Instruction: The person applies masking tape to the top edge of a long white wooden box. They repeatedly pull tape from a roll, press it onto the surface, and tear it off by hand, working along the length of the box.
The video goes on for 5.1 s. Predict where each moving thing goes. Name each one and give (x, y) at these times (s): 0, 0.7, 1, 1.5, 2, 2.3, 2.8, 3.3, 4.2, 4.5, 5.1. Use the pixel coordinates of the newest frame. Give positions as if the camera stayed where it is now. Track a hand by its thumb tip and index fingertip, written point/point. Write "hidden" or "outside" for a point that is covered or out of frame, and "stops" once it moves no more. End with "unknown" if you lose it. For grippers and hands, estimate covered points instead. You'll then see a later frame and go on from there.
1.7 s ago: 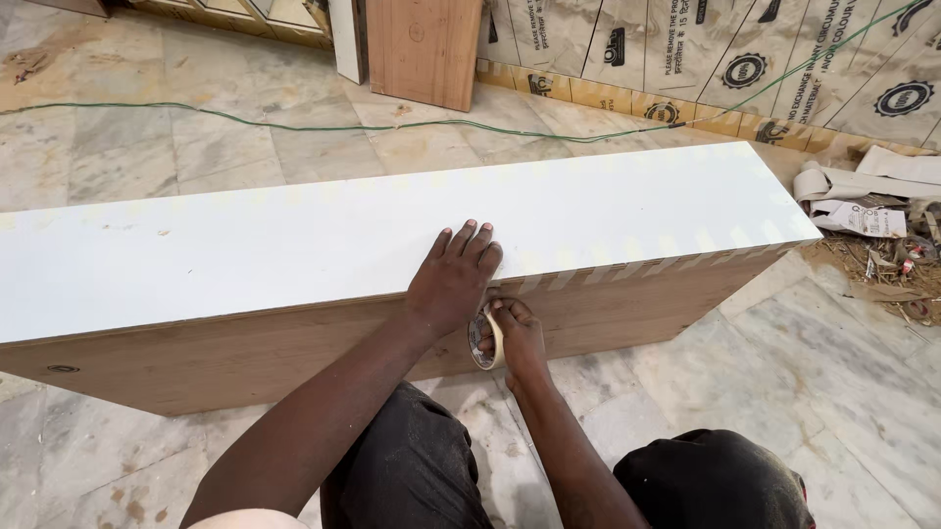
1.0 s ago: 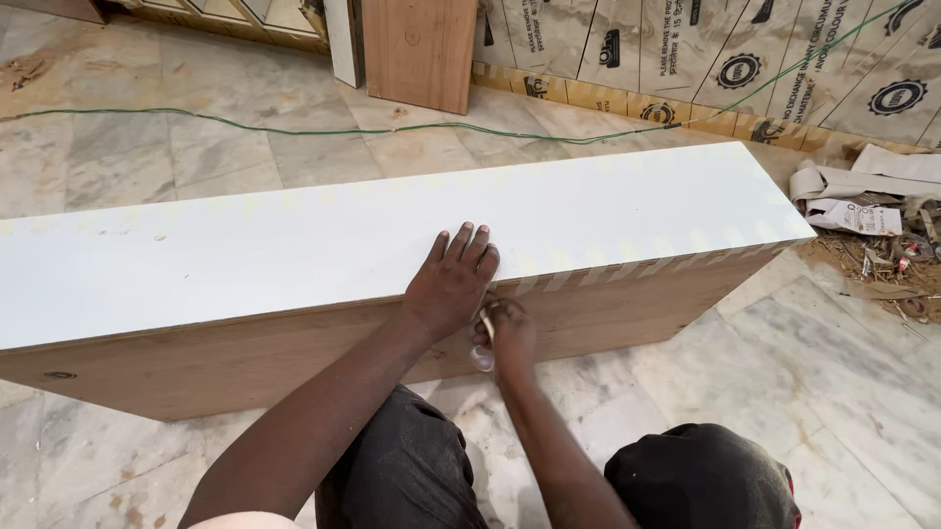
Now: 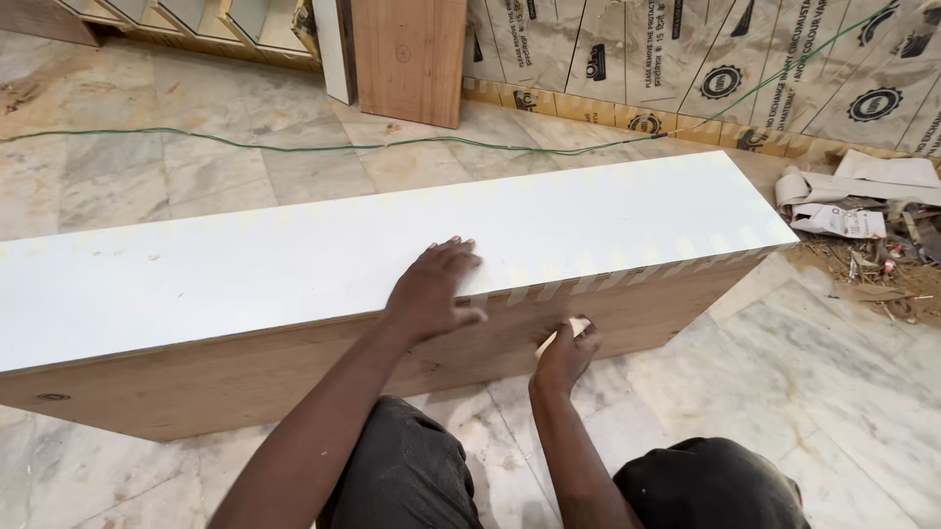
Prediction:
roll of cream masking tape: (560, 338) (450, 327) (445, 327) (447, 343) (447, 345) (448, 352) (450, 350) (445, 355) (445, 358) (444, 358) (439, 364)
left hand: (484, 319)/(480, 258) (457, 308)/(442, 292) (440, 298)/(430, 300) (447, 276)/(437, 279) (448, 279)/(439, 279) (447, 283)/(435, 246) (462, 292)/(451, 249) (456, 320)/(458, 261) (443, 309)/(452, 245) (442, 313)/(451, 244) (446, 302)/(453, 247)
right hand: (559, 325)/(574, 317) (441, 330)/(453, 286) (440, 326)/(482, 288) (448, 324)/(462, 312) (449, 327)/(459, 315) (447, 331)/(449, 324) (450, 323)/(440, 330) (447, 321)/(435, 332) (449, 327)/(440, 329) (451, 326)/(441, 327) (455, 325)/(445, 320)

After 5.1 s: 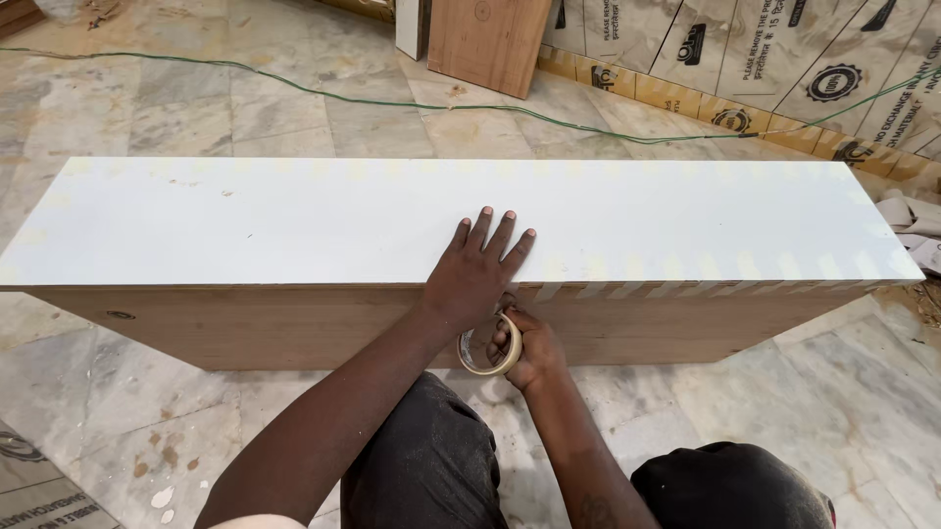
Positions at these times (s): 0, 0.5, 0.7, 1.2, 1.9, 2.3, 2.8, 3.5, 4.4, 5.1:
roll of cream masking tape: (490, 344) (489, 343) (485, 349) (489, 369) (480, 366) (481, 360) (473, 338) (478, 313) (467, 318) (468, 317)
left hand: (512, 284)/(531, 229) (506, 288)/(527, 233) (515, 291)/(529, 234) (496, 305)/(537, 238) (500, 291)/(525, 226) (523, 259)/(520, 203) (487, 203)/(487, 186) (488, 286)/(473, 281) (477, 254)/(467, 253) (481, 253)/(471, 248)
right hand: (513, 308)/(502, 301) (508, 310)/(498, 300) (511, 320)/(498, 316) (506, 338)/(498, 337) (490, 333)/(483, 333) (491, 329)/(483, 328) (472, 319)/(468, 313) (464, 310)/(490, 269) (468, 303)/(481, 291) (468, 301)/(481, 291)

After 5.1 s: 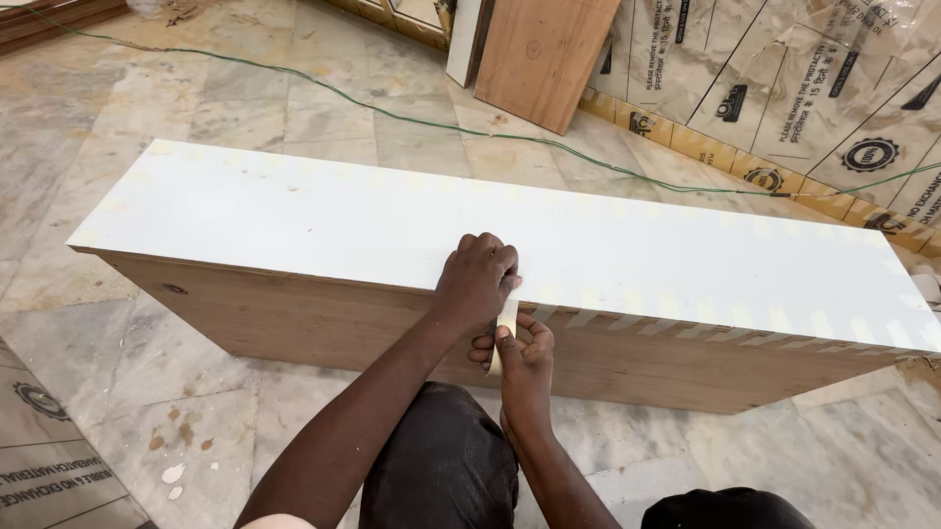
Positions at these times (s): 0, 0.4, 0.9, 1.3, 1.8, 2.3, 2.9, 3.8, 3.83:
roll of cream masking tape: (498, 341) (497, 344) (488, 358) (489, 356) (486, 357) (484, 361) (471, 391) (563, 411) (570, 410)
left hand: (518, 280)/(509, 274) (522, 279)/(508, 242) (526, 314)/(519, 275) (507, 307)/(521, 265) (497, 304)/(526, 250) (503, 309)/(529, 254) (513, 306)/(539, 264) (487, 324)/(522, 272) (488, 327)/(522, 272)
right hand: (502, 326)/(513, 317) (502, 327)/(510, 318) (504, 328)/(495, 333) (507, 324)/(494, 331) (507, 329)/(492, 329) (507, 327)/(494, 317) (479, 365)/(466, 364) (572, 390)/(579, 384) (582, 389)/(592, 383)

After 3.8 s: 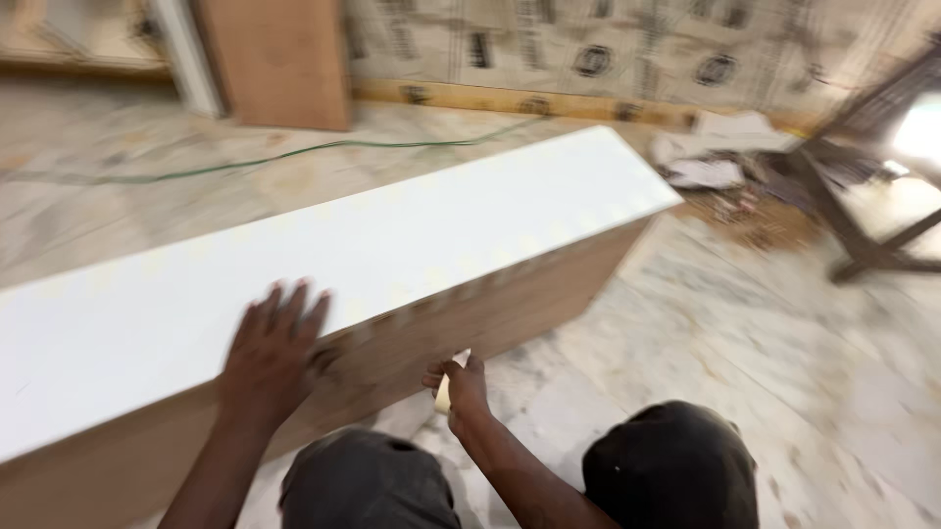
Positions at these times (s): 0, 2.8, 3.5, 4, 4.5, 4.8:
roll of cream masking tape: (447, 386) (401, 234) outside outside outside outside
left hand: (321, 357)/(325, 291) outside outside outside outside outside
right hand: (447, 363)/(456, 353) (384, 266)/(393, 217) outside outside outside outside

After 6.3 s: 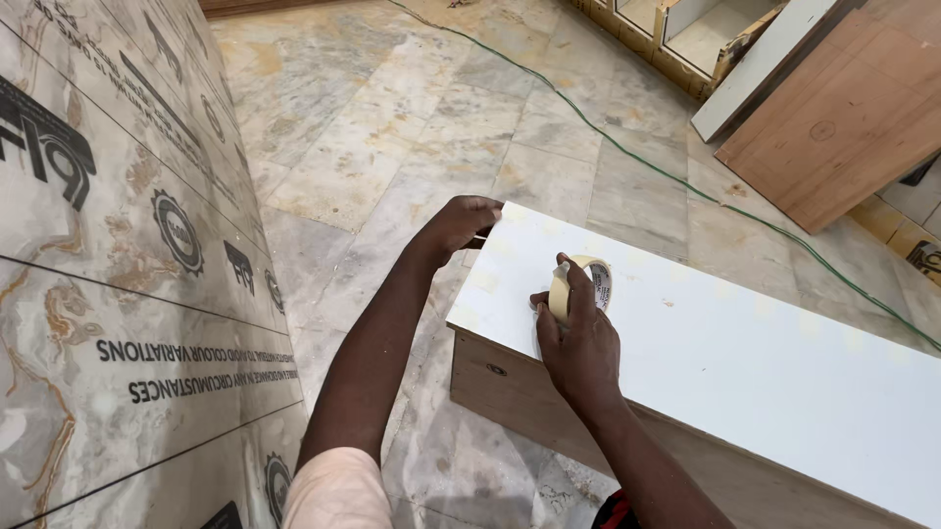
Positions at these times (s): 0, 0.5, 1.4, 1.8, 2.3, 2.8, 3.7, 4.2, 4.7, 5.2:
roll of cream masking tape: (581, 289) (584, 288) (582, 288) (580, 288) (577, 284) (583, 283) (815, 335) (792, 335) stops
left hand: (498, 210)/(505, 217) (516, 204)/(497, 207) (483, 247)/(476, 247) (482, 269)/(469, 245) (494, 299)/(479, 248) (478, 280)/(464, 263) (650, 326)/(646, 287) (646, 327)/(657, 308) (667, 316)/(666, 289) (651, 330)/(650, 313)
right hand: (545, 310)/(565, 259) (546, 311)/(568, 259) (545, 313)/(566, 263) (545, 312)/(566, 261) (541, 307)/(560, 256) (543, 306)/(565, 257) (758, 343)/(809, 303) (742, 338)/(758, 306) stops

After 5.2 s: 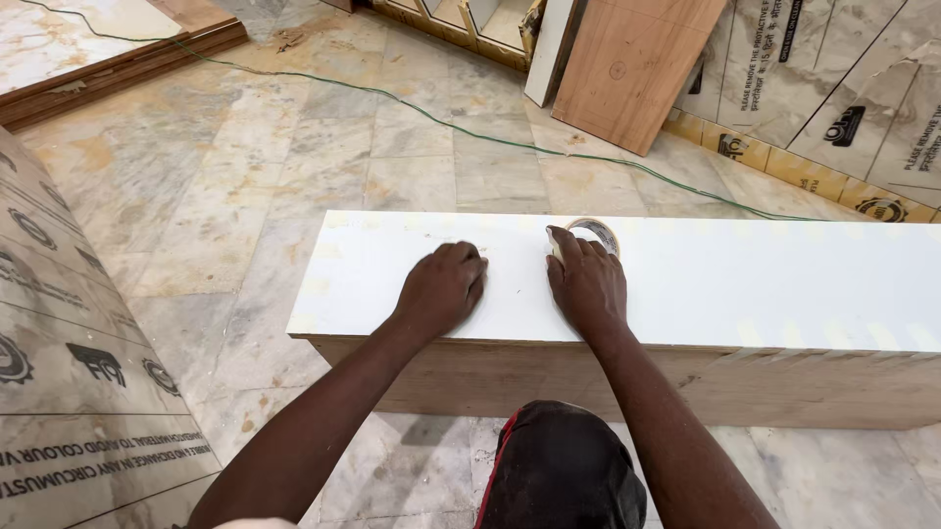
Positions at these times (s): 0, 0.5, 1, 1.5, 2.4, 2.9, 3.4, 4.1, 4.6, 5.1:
roll of cream masking tape: (585, 245) (617, 238) (619, 236) (618, 236) (611, 233) (612, 235) (611, 236) (683, 261) (749, 267) (762, 272)
left hand: (481, 281)/(480, 266) (537, 289)/(529, 240) (506, 363)/(518, 351) (511, 312)/(503, 259) (534, 348)/(517, 285) (472, 344)/(488, 309) (491, 348)/(493, 313) (575, 346)/(588, 311) (637, 348)/(656, 295) (716, 337)/(719, 277)
right hand: (551, 259)/(555, 230) (579, 240)/(605, 206) (581, 244)/(606, 207) (580, 242)/(605, 207) (573, 244)/(594, 205) (575, 247)/(597, 209) (574, 248)/(593, 209) (618, 337)/(647, 230) (694, 348)/(712, 237) (720, 341)/(726, 240)

